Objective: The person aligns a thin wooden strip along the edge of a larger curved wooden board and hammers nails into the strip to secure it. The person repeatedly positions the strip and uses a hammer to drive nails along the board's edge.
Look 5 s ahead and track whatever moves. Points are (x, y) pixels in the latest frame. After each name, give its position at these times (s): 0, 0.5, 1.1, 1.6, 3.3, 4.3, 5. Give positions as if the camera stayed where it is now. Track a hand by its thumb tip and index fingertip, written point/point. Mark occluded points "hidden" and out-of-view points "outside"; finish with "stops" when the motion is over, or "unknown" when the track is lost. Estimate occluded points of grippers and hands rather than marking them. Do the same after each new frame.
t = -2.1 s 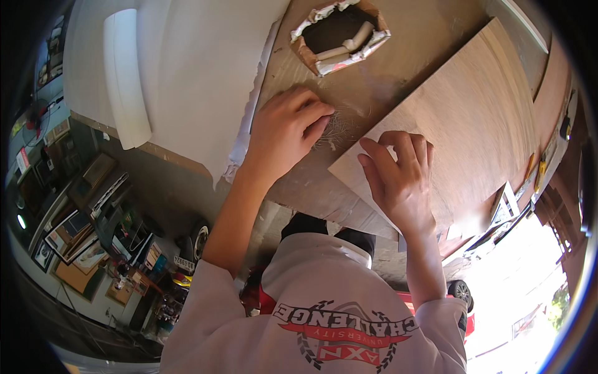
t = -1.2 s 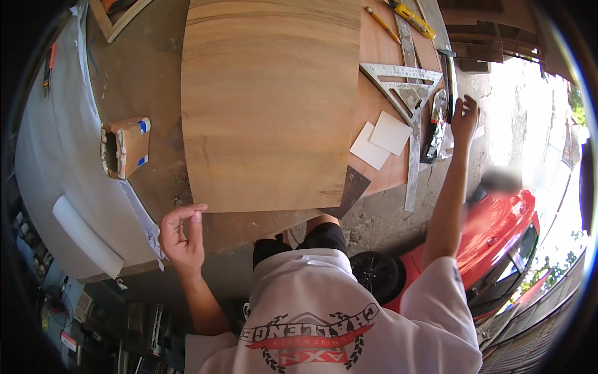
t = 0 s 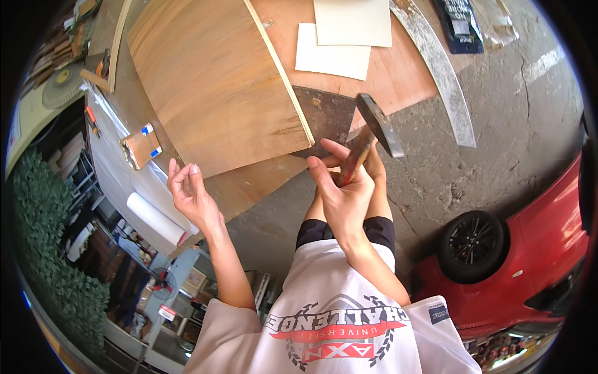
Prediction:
large plywood board with thin edge strip: (213, 84) (211, 77) (202, 76) (208, 71) (203, 75) (203, 72) (211, 70)
wooden-handled hammer: (364, 142) (350, 136) (337, 145) (339, 135) (337, 147) (326, 144) (378, 66)
left hand: (195, 166)/(192, 165) (193, 158)/(192, 158) (193, 158)/(193, 157) (236, 147)/(232, 144) (294, 146)/(292, 143) (297, 137)/(294, 135) (225, 181)/(224, 174)
right hand: (311, 158)/(322, 140) (298, 147)/(308, 139) (299, 146)/(308, 145) (300, 145)/(310, 145) (298, 151)/(307, 154) (307, 149)/(313, 148) (387, 105)/(399, 77)

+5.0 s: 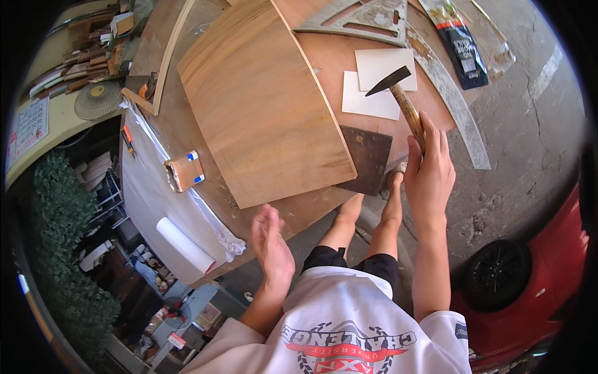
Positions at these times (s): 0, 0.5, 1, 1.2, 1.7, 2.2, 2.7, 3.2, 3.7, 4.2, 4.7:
large plywood board with thin edge strip: (262, 108) (259, 114) (233, 151) (268, 154) (299, 190) (293, 126) (286, 131) (297, 148) (277, 130) (286, 132) (275, 163)
wooden-handled hammer: (406, 108) (400, 77) (412, 74) stops
left hand: (270, 210)/(269, 204) (261, 193)/(261, 190) (194, 241)/(197, 236) (208, 246)/(211, 244) (257, 252)/(255, 251) (213, 171)/(213, 167) (203, 170)/(203, 167) (299, 199)/(296, 197) (266, 212)/(266, 202) (262, 216)/(261, 207) (333, 169)/(330, 169)
right hand: (415, 140)/(424, 115) (392, 100)/(386, 87) (309, 62)/(289, 75) (362, 62)/(335, 78) (441, 123)/(433, 110) (430, 155)/(427, 136) (375, 132)/(384, 117) (381, 154)/(374, 132) (364, 49)/(357, 33) (356, 30)/(350, 18) (381, 153)/(372, 137)

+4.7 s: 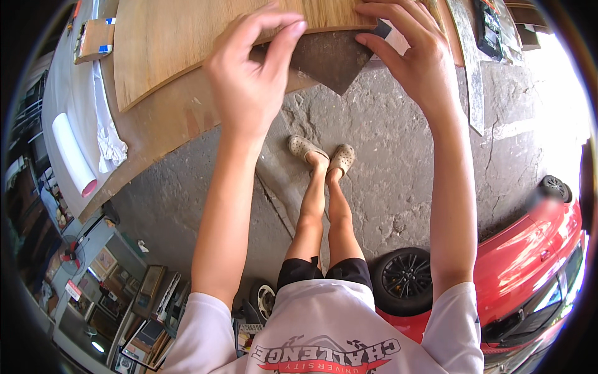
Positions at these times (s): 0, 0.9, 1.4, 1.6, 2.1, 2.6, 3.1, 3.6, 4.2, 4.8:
large plywood board with thin edge strip: (210, 21) (202, 36) (228, 25) (226, 24) (229, 22) (234, 24) stops
wooden-handled hammer: (435, 13) (435, 13) (435, 13) (435, 13) (446, 17) (404, 42) (408, 29) (391, 48) (422, 18) (392, 36)
left hand: (295, 28)/(291, 26) (315, 22)/(313, 10) (321, 23)/(316, 20) (331, 26)/(326, 20) (342, 23)/(337, 19) (343, 25)/(337, 23) (345, 26)/(339, 24) (345, 27)/(340, 25) (324, 49)/(325, 27) (326, 51)/(326, 27)
right hand: (370, 43)/(371, 10) (349, 29)/(355, 18) (468, 39)/(463, 39) (449, 63)/(463, 47) (455, 60)/(462, 56) (436, 114)/(438, 115) (446, 108)/(443, 109) (437, 110)/(436, 107) (453, 116)/(450, 110) (443, 113)/(439, 112)

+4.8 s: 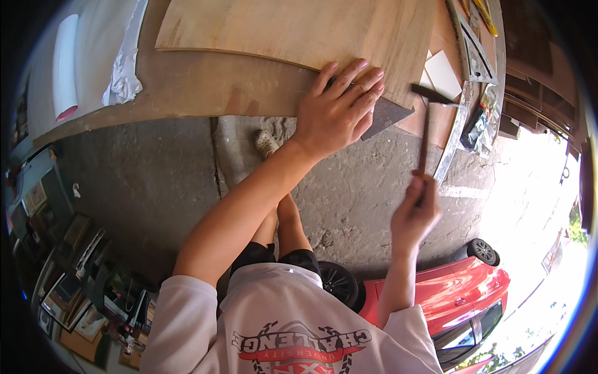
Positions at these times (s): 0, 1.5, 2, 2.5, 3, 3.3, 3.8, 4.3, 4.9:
large plywood board with thin edge strip: (304, 26) (304, 26) (304, 26) (314, 18) (330, 13) (307, 22) (301, 52) (276, 93) (286, 90)
wooden-handled hammer: (427, 138) (505, 185) (430, 143) (441, 58) (469, 42) (474, 29) (452, 36) outside outside
left hand: (368, 104)/(379, 88) (364, 105)/(378, 91) (366, 106)/(379, 91) (239, 57)/(230, 61) (248, 34)/(243, 30) (277, 79)/(270, 72) (305, 126)/(303, 118) (317, 186)/(316, 177) (336, 173)/(331, 165)
right hand: (423, 180)/(419, 177) (447, 199)/(440, 192) (419, 177)/(415, 178) (417, 79)/(414, 88) (447, 63)/(442, 71) (458, 54)/(451, 57) (442, 68)/(441, 67) (433, 20)/(426, 23) outside

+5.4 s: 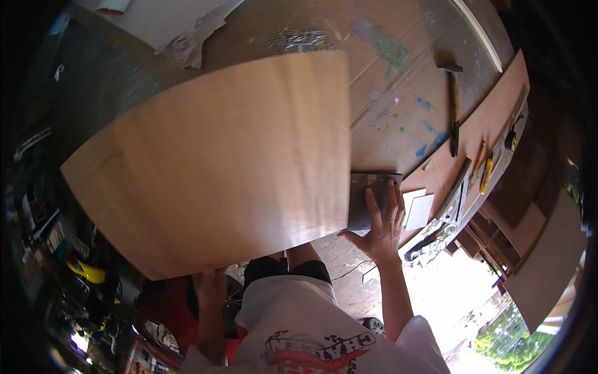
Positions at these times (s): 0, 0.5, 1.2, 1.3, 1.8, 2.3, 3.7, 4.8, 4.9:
large plywood board with thin edge strip: (224, 164) (215, 164) (220, 177) (225, 171) (189, 178) (263, 167) (266, 129) (298, 148) (298, 148)
dark square metal plate: (372, 200) (358, 180) (364, 194) stops
pile of small nails: (303, 40) (303, 40) (310, 50) (318, 49) (358, 38) (368, 50) (367, 45) hidden hidden
left hand: (210, 272)/(198, 248) (201, 268)/(202, 246) (215, 271)/(212, 251) (220, 269)/(217, 249) (193, 274)/(189, 256) (249, 261)/(245, 243) (250, 222)/(247, 201) (351, 237)/(351, 232) (367, 238)/(373, 234)
right hand: (342, 234)/(374, 193) (344, 218)/(351, 169) (341, 53)/(313, 41) (362, 53)/(334, 37) (325, 75)/(310, 61) (364, 27)/(357, 15) (368, 22)/(365, 15) (385, 218)/(385, 215) (379, 233)/(383, 231)

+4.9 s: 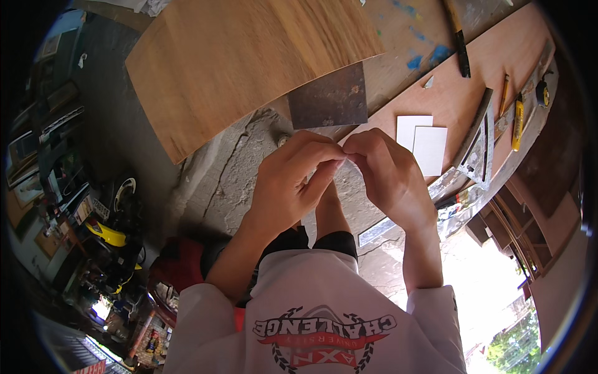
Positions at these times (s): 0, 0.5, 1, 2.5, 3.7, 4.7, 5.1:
large plywood board with thin edge strip: (245, 51) (245, 51) (236, 64) (229, 62) (235, 61) (253, 67) (260, 69)
wooden-handled hammer: (456, 26) (456, 26) (456, 18) (371, 121) (369, 114) (407, 8) (405, 10)
left hand: (335, 162)/(338, 151) (322, 147)/(327, 138) (304, 76)/(303, 75) (313, 85)/(308, 78) (316, 86)/(311, 82) (212, 158)/(206, 149) (213, 145)/(222, 124)
right hand: (357, 160)/(352, 147) (352, 147)/(353, 127) (452, 33)/(467, 30) (377, 170)/(382, 157) (379, 161)/(383, 145) (379, 40)/(398, 42) (383, 41)/(393, 49)

